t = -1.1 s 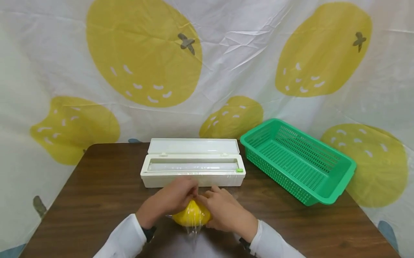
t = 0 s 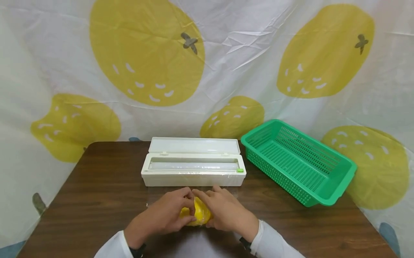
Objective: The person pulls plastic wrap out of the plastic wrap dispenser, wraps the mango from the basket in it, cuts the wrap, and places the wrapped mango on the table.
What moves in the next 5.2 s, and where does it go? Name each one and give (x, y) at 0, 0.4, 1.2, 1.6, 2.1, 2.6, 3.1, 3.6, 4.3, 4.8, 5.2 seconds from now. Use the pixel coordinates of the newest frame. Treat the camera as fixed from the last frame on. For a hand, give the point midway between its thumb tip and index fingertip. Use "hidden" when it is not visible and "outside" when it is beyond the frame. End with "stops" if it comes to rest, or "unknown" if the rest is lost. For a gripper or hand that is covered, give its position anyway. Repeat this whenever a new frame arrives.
yellow mango: (193, 212) (193, 212) (192, 211) (194, 212) (196, 209) (194, 206) (191, 203) (192, 199) (193, 196) (194, 193) (195, 193)
clear plastic wrap sheet: (196, 208) (195, 207) (194, 206) (196, 205) (196, 202) (194, 200) (191, 198) (192, 194) (193, 191) (194, 188) (195, 187)
left hand: (192, 212) (191, 202) (193, 199) (193, 201) (190, 208) (189, 203) (189, 198) (191, 195) (189, 192) stops
right hand: (196, 202) (196, 203) (192, 201) (192, 199) (192, 196) (193, 189) (191, 195) (195, 195) (196, 190) (196, 185) (197, 185)

